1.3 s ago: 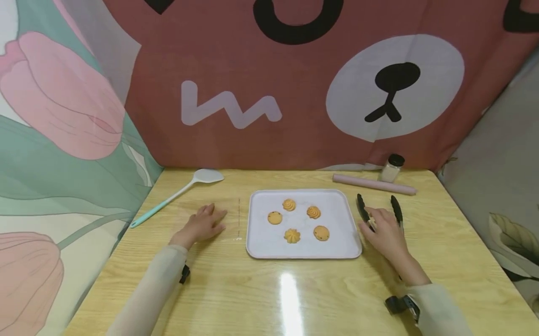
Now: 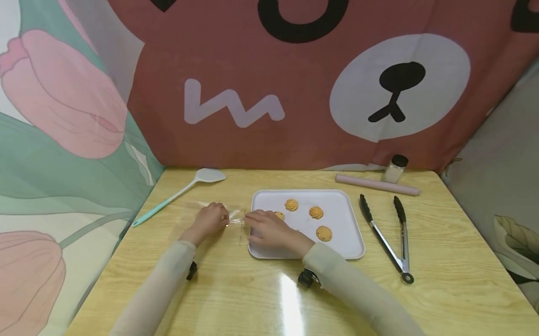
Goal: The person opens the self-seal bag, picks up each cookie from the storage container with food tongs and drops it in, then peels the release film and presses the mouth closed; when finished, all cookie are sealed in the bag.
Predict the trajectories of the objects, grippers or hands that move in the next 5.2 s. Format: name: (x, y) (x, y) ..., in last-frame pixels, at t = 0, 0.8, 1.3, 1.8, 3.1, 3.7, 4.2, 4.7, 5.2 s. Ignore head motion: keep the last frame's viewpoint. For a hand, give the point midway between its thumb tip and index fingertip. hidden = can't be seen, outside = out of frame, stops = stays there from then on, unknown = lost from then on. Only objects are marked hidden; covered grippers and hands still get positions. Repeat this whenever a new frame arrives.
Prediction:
left hand: (230, 223) (226, 217) (220, 204) (220, 208) (226, 214) (228, 216) stops
right hand: (247, 229) (236, 238) (236, 239) (237, 239) (324, 206) (391, 222) (398, 229) (392, 232) (391, 231)

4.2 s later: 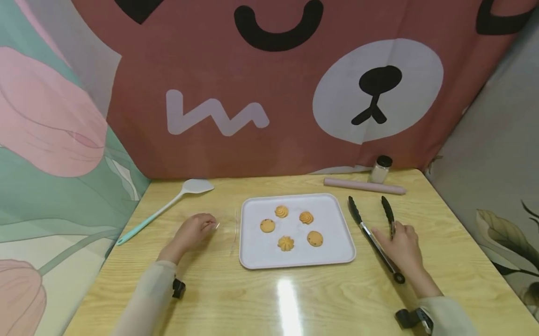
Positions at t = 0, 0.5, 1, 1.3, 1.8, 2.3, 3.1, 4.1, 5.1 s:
black-tipped metal tongs: (383, 239) (382, 240) (383, 240) (383, 239) (385, 237) (365, 232) (316, 235) (307, 237) (304, 236)
right hand: (387, 228) (382, 232) (380, 231) (382, 230) (386, 228) (364, 224) (309, 229) (300, 234) (297, 232)

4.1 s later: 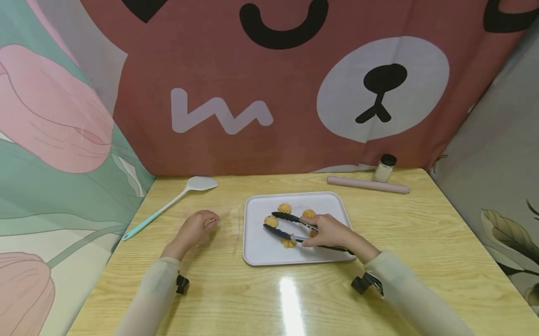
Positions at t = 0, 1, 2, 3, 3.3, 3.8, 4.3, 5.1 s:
black-tipped metal tongs: (310, 235) (307, 233) (275, 234) (260, 230) (256, 229) (252, 227) (254, 227) (264, 228)
flat round cookie: (270, 222) (268, 219) (236, 223) (221, 224) (218, 224) (215, 222) stops
left hand: (221, 223) (220, 222) (222, 221) (221, 217) (221, 216) (217, 213) stops
right hand: (303, 232) (300, 230) (270, 231) (252, 229) (246, 230) (242, 228) (243, 226) (257, 226)

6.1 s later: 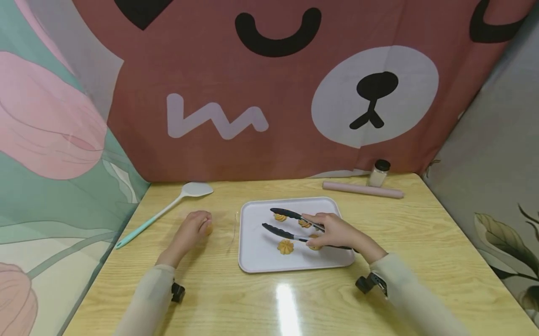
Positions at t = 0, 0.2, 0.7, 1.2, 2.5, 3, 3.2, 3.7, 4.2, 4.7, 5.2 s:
black-tipped metal tongs: (309, 232) (316, 229) (318, 227) (317, 224) (316, 226) (311, 227) (308, 227) (293, 232) (268, 236) (259, 233) (248, 232)
swirled golden cookie: (280, 217) (280, 217) (280, 217) (280, 217) (280, 214) (275, 214) (270, 215) (255, 220) (231, 229) (223, 226) (211, 226)
right hand: (305, 230) (312, 226) (313, 222) (312, 221) (310, 223) (307, 224) (303, 225) (288, 230) (264, 235) (252, 232) (238, 232)

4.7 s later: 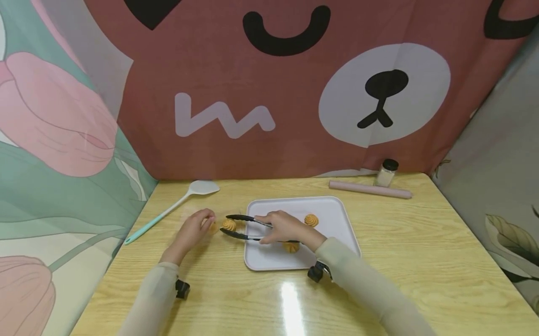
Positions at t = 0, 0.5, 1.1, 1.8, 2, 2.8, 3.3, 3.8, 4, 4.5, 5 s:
black-tipped metal tongs: (265, 231) (254, 231) (247, 229) (254, 230) (257, 231) (293, 243) (328, 239) (348, 235) stops
swirled golden cookie: (229, 225) (218, 225) (211, 225) (213, 225) (212, 226) hidden hidden hidden hidden hidden hidden
right hand: (258, 230) (244, 231) (237, 228) (245, 230) (250, 230) (288, 241) (323, 235) (343, 233) stops

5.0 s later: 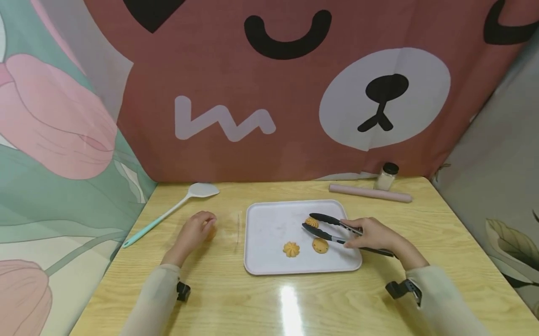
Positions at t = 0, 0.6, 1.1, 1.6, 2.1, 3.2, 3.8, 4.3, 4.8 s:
black-tipped metal tongs: (349, 235) (350, 236) (350, 235) (344, 234) (317, 236) (271, 234) (262, 235) (258, 233) (257, 235)
swirled golden cookie: (312, 223) (312, 222) (310, 221) (305, 219) (278, 224) (234, 228) (225, 229) (221, 227) (219, 227)
right hand: (345, 234) (346, 234) (345, 233) (340, 231) (313, 233) (264, 232) (255, 234) (250, 232) (248, 234)

